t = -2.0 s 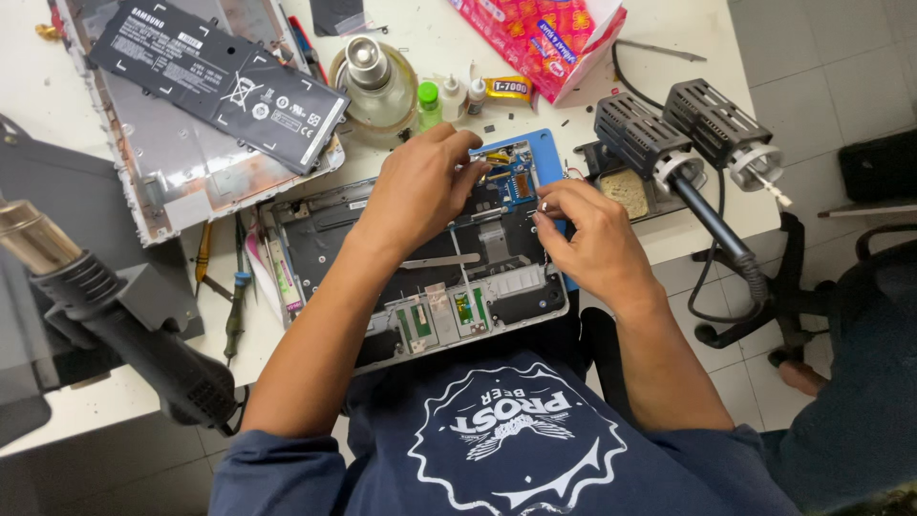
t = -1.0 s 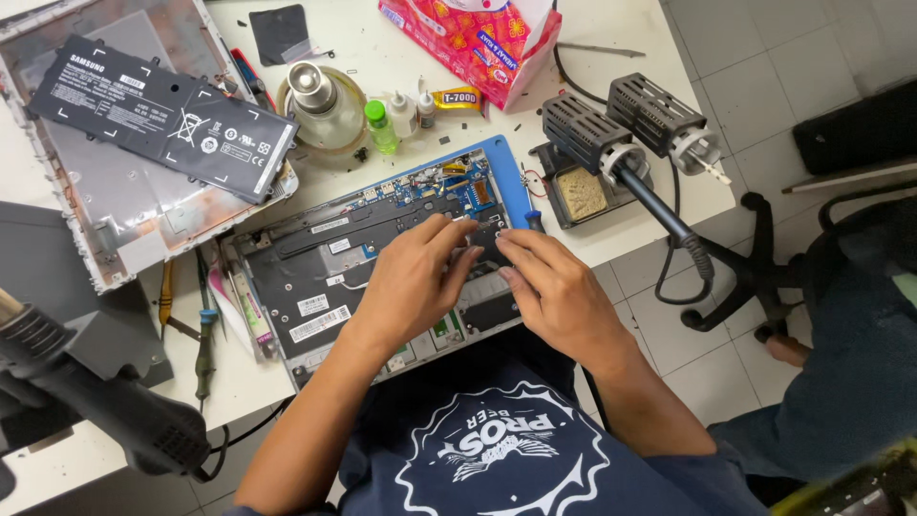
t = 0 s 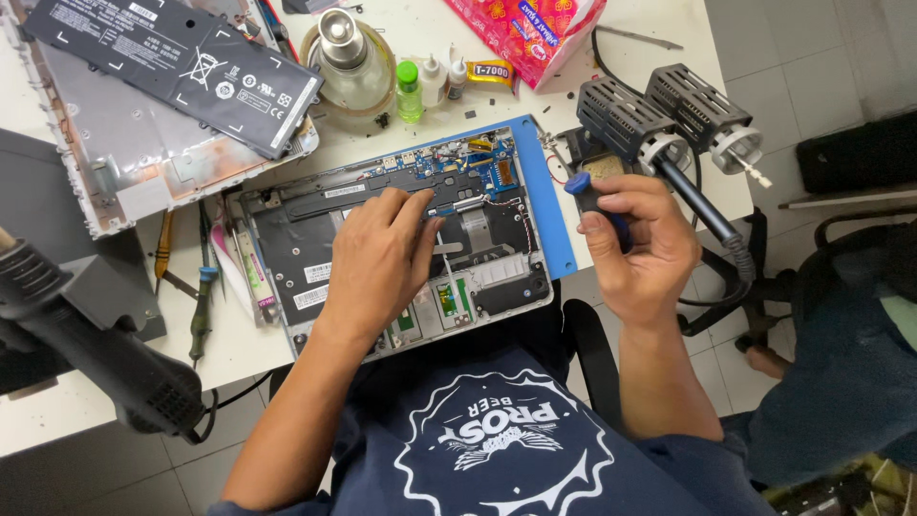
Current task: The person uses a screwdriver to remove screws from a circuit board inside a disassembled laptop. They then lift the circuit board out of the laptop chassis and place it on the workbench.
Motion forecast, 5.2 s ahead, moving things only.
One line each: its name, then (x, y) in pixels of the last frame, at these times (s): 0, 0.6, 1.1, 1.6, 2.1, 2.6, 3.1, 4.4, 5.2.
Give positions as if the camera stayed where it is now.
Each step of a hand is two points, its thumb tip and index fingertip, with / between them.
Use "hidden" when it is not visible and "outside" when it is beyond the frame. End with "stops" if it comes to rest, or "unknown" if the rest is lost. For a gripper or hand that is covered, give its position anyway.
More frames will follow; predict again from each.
blue and grey screwdriver: (590, 201) (579, 192) (553, 192) (549, 191) (539, 194) (545, 191) (543, 190) (502, 192) (507, 178)
left hand: (437, 218)/(430, 195) (443, 217)/(439, 197) (432, 216)/(429, 197) (451, 214)/(453, 209) (463, 208)/(458, 207) (454, 206)/(451, 209) (454, 205)/(455, 205) (503, 200)/(507, 190) (510, 188)/(505, 189)
right hand: (594, 208)/(611, 204) (572, 198)/(606, 183) (549, 182)/(581, 160) (545, 183)/(573, 161) (530, 187)/(554, 154) (535, 186)/(560, 155) (535, 185)/(558, 155) (498, 197)/(493, 156) (503, 177)/(511, 135)

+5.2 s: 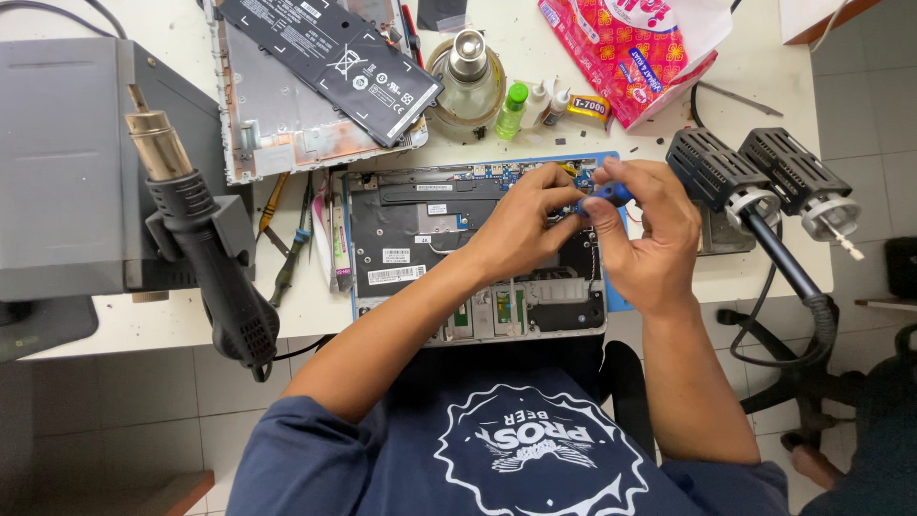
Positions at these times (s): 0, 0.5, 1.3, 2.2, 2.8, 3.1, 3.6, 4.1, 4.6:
blue and grey screwdriver: (596, 199) (594, 196) (590, 197) (605, 197) (650, 177) (628, 165) (600, 163) (575, 166) (577, 168)
left hand: (586, 214)/(581, 214) (586, 209)/(576, 211) (580, 212)/(569, 212) (585, 223)/(572, 205) (542, 222)/(543, 190) (526, 211)/(527, 196) (502, 202)/(505, 201) (487, 207)/(489, 207) (491, 199)/(497, 200)
right hand: (590, 199)/(607, 162) (578, 197)/(607, 151) (573, 203)/(620, 147) (580, 197)/(633, 150) (638, 175)/(700, 128) (633, 157)/(685, 119) (608, 149)/(654, 114) (592, 154)/(623, 112) (586, 162)/(616, 117)

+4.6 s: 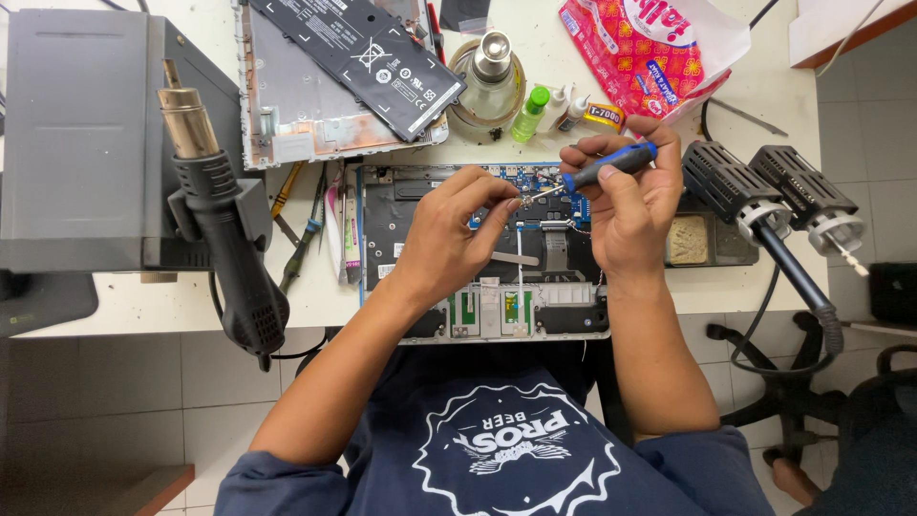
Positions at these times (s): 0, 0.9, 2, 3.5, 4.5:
blue and grey screwdriver: (595, 172) (583, 178) (527, 188) (497, 199) (478, 208)
left hand: (513, 197)/(519, 198) (477, 207)/(486, 198) (448, 219)/(473, 203) (448, 226)/(471, 208) (479, 217)/(478, 223)
right hand: (605, 166)/(636, 124) (575, 173)/(619, 129) (517, 193)/(546, 144) (478, 214)/(469, 186) (461, 219)/(461, 168)

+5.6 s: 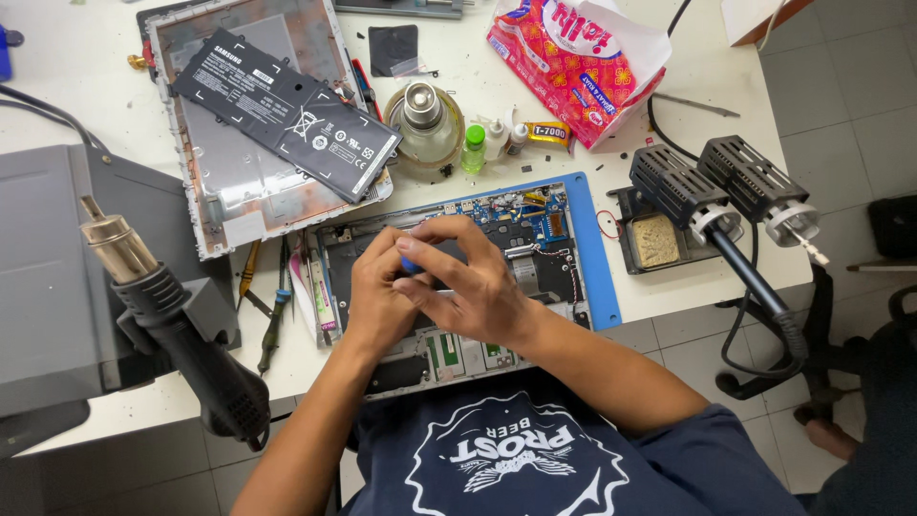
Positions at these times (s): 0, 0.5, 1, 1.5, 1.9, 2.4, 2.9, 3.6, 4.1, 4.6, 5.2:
blue and grey screwdriver: (410, 262) (430, 257) (436, 252) (439, 251) (446, 257) (451, 238) (477, 222) (520, 203) (540, 188) (567, 199) (525, 191)
left hand: (434, 259)/(427, 269) (435, 260)/(434, 262) (442, 253)/(439, 254) (443, 257)/(445, 259) (444, 258)/(441, 258) (448, 269)/(431, 235) (433, 270)/(422, 243) (460, 243)/(467, 237) (457, 246)/(461, 232) (471, 259)/(465, 238) (474, 256)/(468, 231)
right hand: (405, 278)/(399, 240) (412, 272)/(419, 227) (417, 258)/(424, 210) (424, 259)/(434, 208) (422, 262)/(426, 214) (430, 253)/(441, 193) (467, 227)/(491, 163) (508, 209)/(545, 148) (523, 192)/(569, 141) (552, 195)/(591, 150) (513, 193)/(548, 147)

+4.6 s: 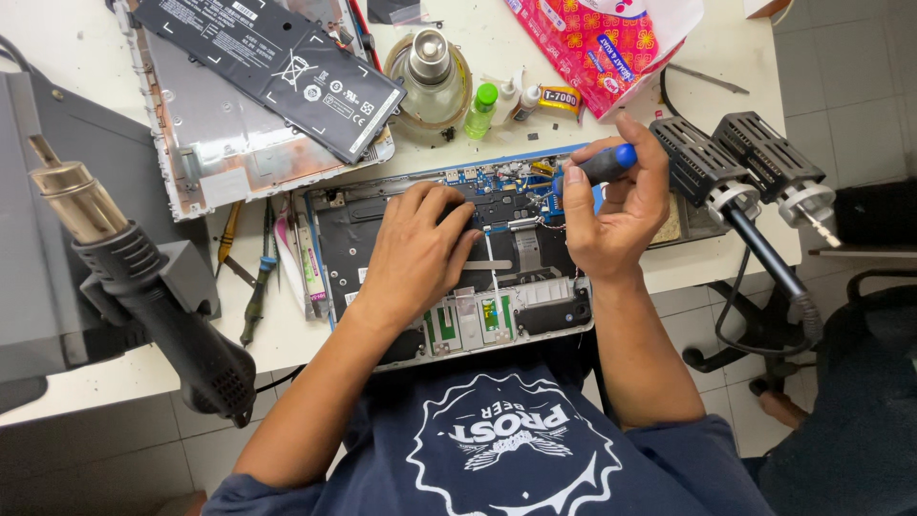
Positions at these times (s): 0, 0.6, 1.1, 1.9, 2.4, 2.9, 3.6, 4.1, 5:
blue and grey screwdriver: (590, 171) (547, 160) (510, 176) (507, 182) (513, 170) (512, 168) (530, 158) (545, 157) (544, 148)
left hand: (478, 231)/(472, 209) (480, 228)/(475, 202) (479, 228)/(474, 201) (497, 194)/(505, 181) (494, 183)/(494, 185) (500, 186)/(500, 182) (496, 196)/(486, 161) (480, 208)/(472, 175) (470, 186)/(469, 183)
right hand: (574, 166)/(622, 119) (533, 162)/(577, 112) (489, 177)/(512, 134) (523, 187)/(521, 141) (503, 179)/(513, 127) (496, 181)/(505, 129) (504, 172)/(522, 110) (522, 165)/(554, 98) (536, 144)/(574, 82)

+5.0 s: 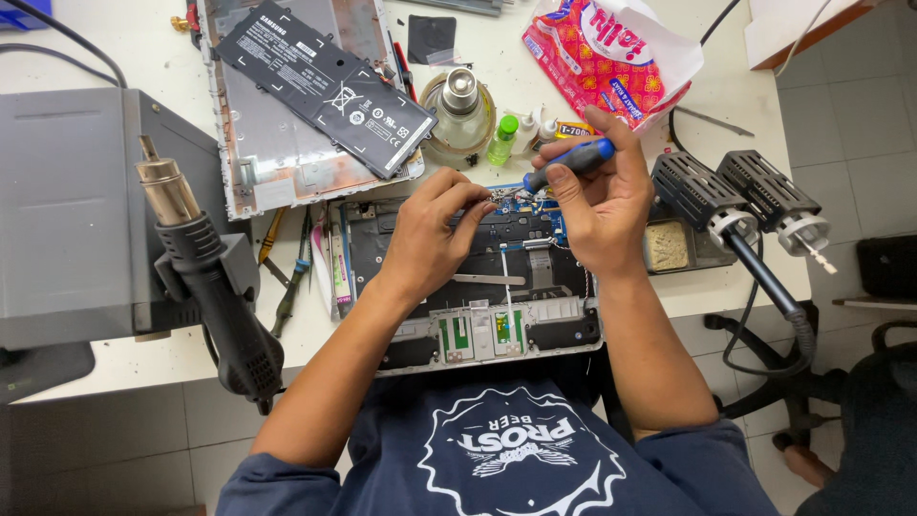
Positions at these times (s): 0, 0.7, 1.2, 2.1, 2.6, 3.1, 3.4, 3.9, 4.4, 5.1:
blue and grey screwdriver: (559, 168) (531, 168) (552, 178) (625, 235) (600, 236) (601, 227) (602, 227) (599, 228) (595, 228) (517, 265)
left hand: (490, 201)/(489, 199) (476, 205)/(474, 199) (482, 208)/(476, 173) (458, 249)/(448, 221) (452, 258)/(438, 244) (461, 247)/(457, 233) (480, 248)/(480, 240) (498, 245)/(494, 252) (504, 250)/(500, 251) (462, 256)/(471, 243)
right hand: (552, 164)/(587, 112) (521, 166)/(555, 117) (549, 171)/(595, 142) (597, 239)/(613, 208) (568, 239)/(585, 222) (570, 243)/(586, 221) (574, 239)/(587, 223) (571, 238)/(586, 222) (571, 238)/(586, 222) (505, 260)/(508, 254)

